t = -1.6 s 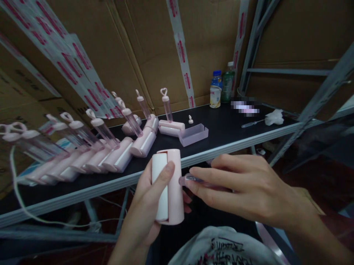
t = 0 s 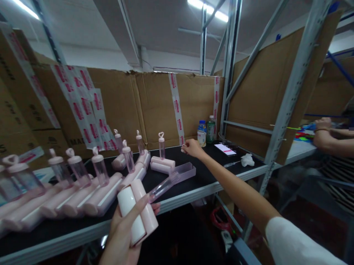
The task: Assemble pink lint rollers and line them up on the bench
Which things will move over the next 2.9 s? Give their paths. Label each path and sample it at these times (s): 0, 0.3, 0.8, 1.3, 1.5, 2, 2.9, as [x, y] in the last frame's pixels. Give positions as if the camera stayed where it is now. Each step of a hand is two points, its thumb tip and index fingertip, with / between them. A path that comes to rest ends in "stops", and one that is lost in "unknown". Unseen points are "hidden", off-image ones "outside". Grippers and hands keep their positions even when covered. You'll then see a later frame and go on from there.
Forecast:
pink and white lint roller head: [137, 211] [144, 215] [140, 217] [140, 220] [137, 220] [149, 210] [183, 163]
clear pink tube handle: [164, 186] [175, 190] [175, 194] [175, 199] [174, 199] [181, 188] [184, 147]
pink heart-loop end cap: [191, 169] [195, 174] [198, 181] [200, 187] [199, 188] [200, 171] [185, 131]
left hand: [151, 197]/[143, 192] [160, 201]/[147, 191] [162, 204]/[147, 192] [159, 206]/[150, 199] [159, 206]/[151, 200] [167, 203]/[146, 193] [161, 191]/[154, 186]
right hand: [181, 143]/[183, 142] [198, 169]/[195, 172] [198, 179]/[197, 182] [199, 185]/[201, 188] [199, 187]/[201, 192] [195, 174]/[189, 176] [179, 141]/[180, 137]

